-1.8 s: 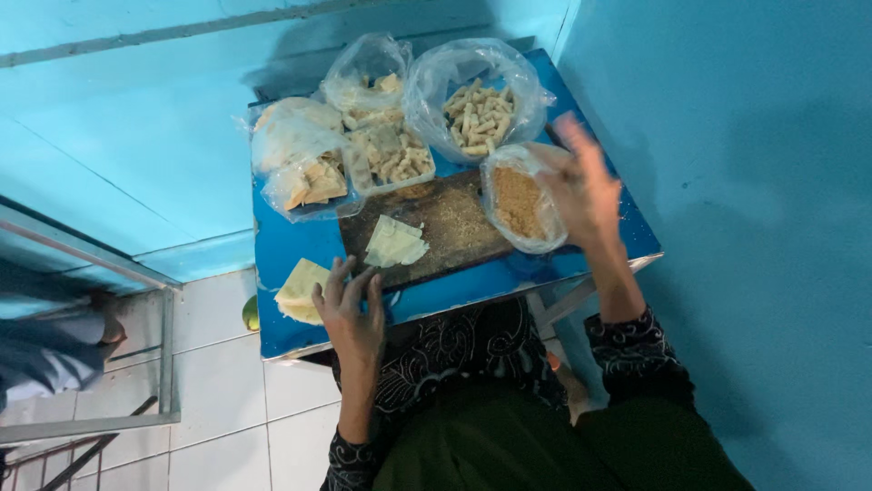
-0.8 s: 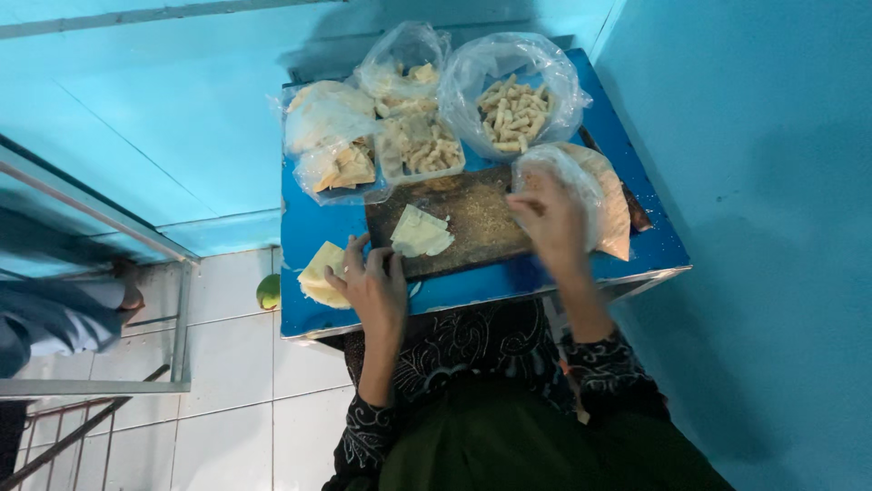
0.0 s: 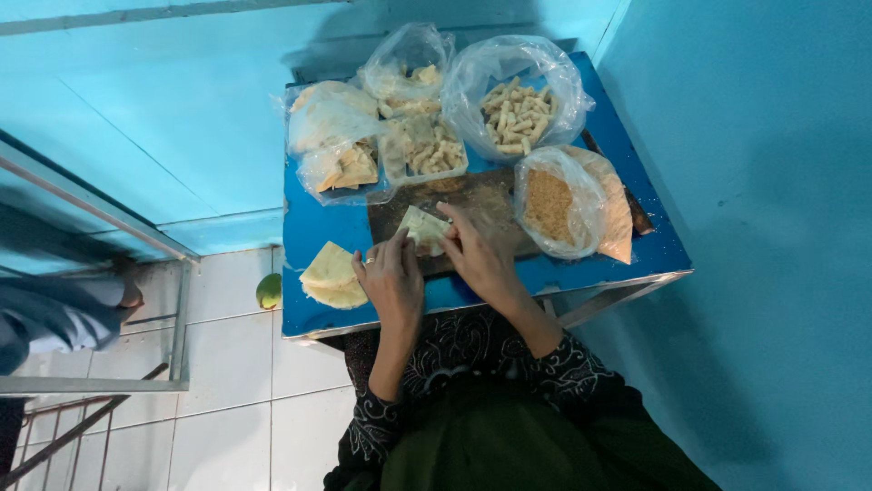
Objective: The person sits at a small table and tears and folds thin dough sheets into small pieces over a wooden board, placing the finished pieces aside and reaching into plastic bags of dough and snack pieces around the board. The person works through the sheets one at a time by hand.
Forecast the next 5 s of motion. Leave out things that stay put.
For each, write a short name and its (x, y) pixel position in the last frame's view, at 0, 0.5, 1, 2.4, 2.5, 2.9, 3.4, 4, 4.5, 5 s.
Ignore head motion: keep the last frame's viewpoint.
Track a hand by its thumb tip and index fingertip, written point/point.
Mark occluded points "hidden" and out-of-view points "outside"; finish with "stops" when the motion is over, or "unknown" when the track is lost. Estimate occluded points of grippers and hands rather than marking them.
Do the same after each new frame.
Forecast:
thin pale dough sheet: (424, 229) (417, 229) (418, 226) (414, 218) (415, 217) (411, 214) (414, 212) hidden hidden hidden
thin pale dough sheet: hidden hidden hidden hidden hidden hidden (422, 229) (427, 227) (451, 204) (427, 239)
left hand: (411, 244)/(407, 235) (408, 250)/(403, 237) (404, 253)/(405, 244) (409, 236)/(408, 231) (409, 235)/(407, 228) (405, 232)/(406, 217) (408, 240)/(391, 229) (411, 234)/(404, 230) (437, 199)/(436, 190) (406, 244)/(401, 241)
right hand: (441, 240)/(441, 203) (431, 240)/(429, 206) (430, 258)/(427, 242) (420, 234)/(428, 224) (423, 237)/(430, 229) (420, 223)/(426, 218) (404, 195)/(423, 186) (532, 115)/(517, 68) (544, 216)/(528, 179) (506, 194)/(514, 183)

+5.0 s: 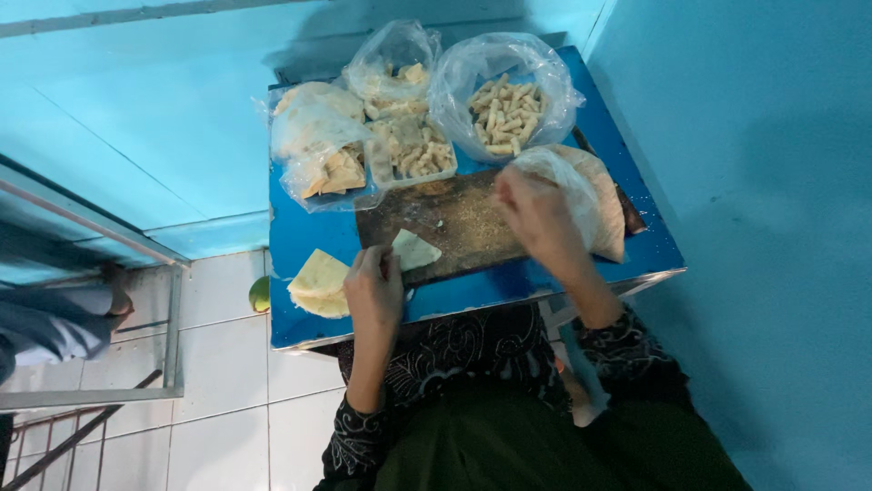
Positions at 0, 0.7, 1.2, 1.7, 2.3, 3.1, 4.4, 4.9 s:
thin pale dough sheet: (414, 251) (410, 250) (405, 250) (403, 250) (398, 242) (395, 222) (393, 236) (399, 234)
left hand: (393, 256)/(387, 253) (394, 256)/(386, 247) (392, 255)/(385, 245) (392, 258)/(385, 252) (390, 270)/(391, 259) (389, 244)/(381, 237) (384, 246)/(382, 236) (325, 253)/(319, 244)
right hand: (493, 203)/(502, 191) (429, 256)/(442, 241) (423, 254)/(425, 239) (415, 251)/(415, 237) (410, 254)/(408, 248) (402, 235)/(408, 227) (401, 242)/(408, 235) (396, 218)/(414, 213)

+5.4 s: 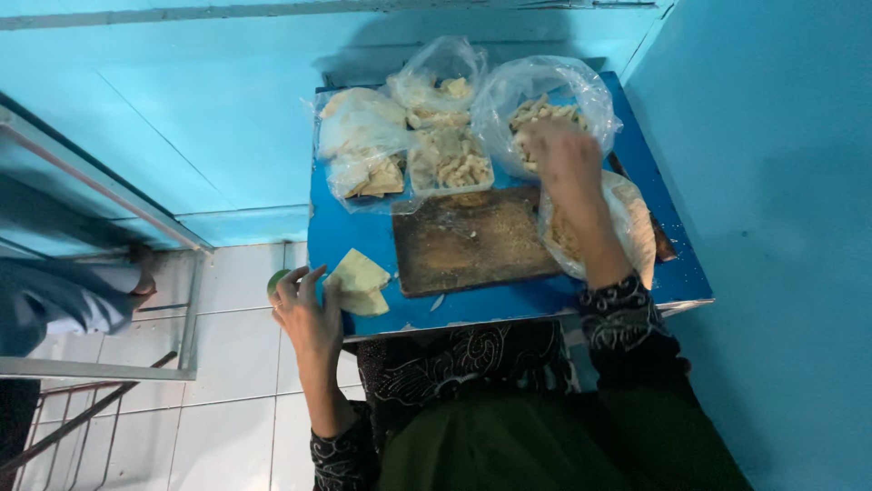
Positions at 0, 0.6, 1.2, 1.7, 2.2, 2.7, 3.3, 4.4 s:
stack of wedge-shaped dough sheets: (357, 273) (347, 266) (505, 218) (455, 235) (445, 232) (444, 236) (423, 248) (423, 252)
thin pale dough sheet: hidden hidden hidden hidden hidden (457, 241) (487, 224) (453, 226)
left hand: (336, 282)/(324, 268) (351, 307)/(308, 274) (388, 275)/(377, 260) (443, 244)/(454, 240) (448, 246)/(447, 260) (447, 253)/(446, 255) (412, 253)/(418, 257) (436, 265)/(424, 274)
right hand: (529, 140)/(524, 130) (349, 296)/(340, 272) (509, 225)/(515, 199) (471, 240)/(465, 234) (462, 255)/(463, 245) (460, 258)/(463, 251) (505, 218)/(503, 217) (450, 262)/(446, 254)

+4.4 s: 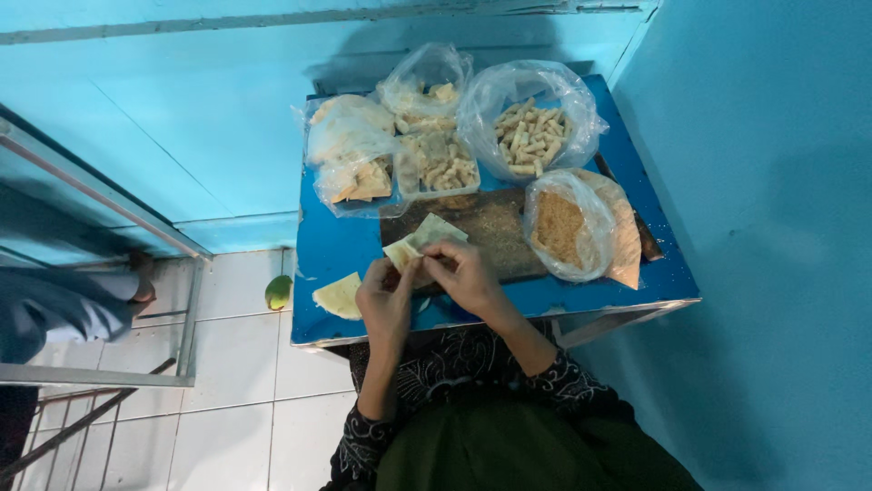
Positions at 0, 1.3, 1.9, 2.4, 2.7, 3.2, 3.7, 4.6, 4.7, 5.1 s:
stack of wedge-shaped dough sheets: (402, 252) (385, 254) (362, 268) (339, 270) stops
left hand: (413, 264)/(403, 274) (383, 269)/(354, 234) (357, 273)/(334, 242) (358, 267)/(344, 247) (422, 277)/(422, 254) (418, 283)/(426, 261) (416, 284)/(425, 261) stops
right hand: (429, 263)/(426, 255) (397, 281)/(401, 259) (439, 226)/(441, 219) (426, 274)/(427, 267) (433, 244)/(428, 230) (449, 197)/(447, 193) (459, 191)/(444, 188) (468, 192)/(436, 182) (459, 193)/(442, 185) (449, 187)/(446, 185)

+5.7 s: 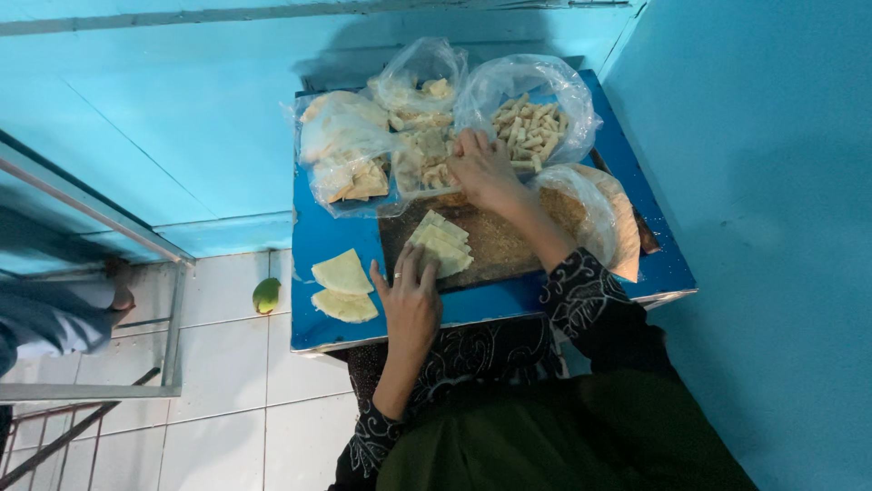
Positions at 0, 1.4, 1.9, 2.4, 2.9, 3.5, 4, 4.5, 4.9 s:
left hand: (422, 282)/(432, 263) (434, 285)/(443, 261) (429, 273)/(420, 268) (429, 273)/(422, 272) (432, 268)/(427, 266) (439, 261)/(434, 258) (436, 268)/(431, 263) (435, 281)/(438, 268) (432, 267)/(429, 254)
right hand: (459, 179)/(457, 177) (577, 225)/(571, 195) (569, 246)/(559, 219) (523, 221)/(529, 204) (475, 252)/(464, 238) (465, 258)/(465, 249) (456, 264)/(471, 241) (457, 264)/(461, 256) (458, 269)/(464, 258)

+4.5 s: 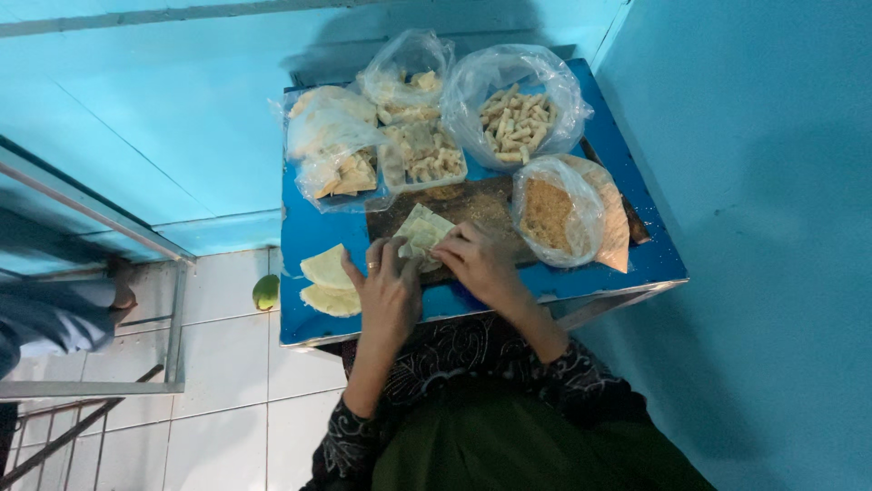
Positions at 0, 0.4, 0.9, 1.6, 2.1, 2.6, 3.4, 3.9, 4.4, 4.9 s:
left hand: (413, 273)/(416, 261) (411, 259)/(408, 247) (417, 261)/(409, 255) (415, 253)/(406, 253) (417, 254)/(407, 251) (417, 265)/(410, 261) (416, 270)/(411, 268) stops

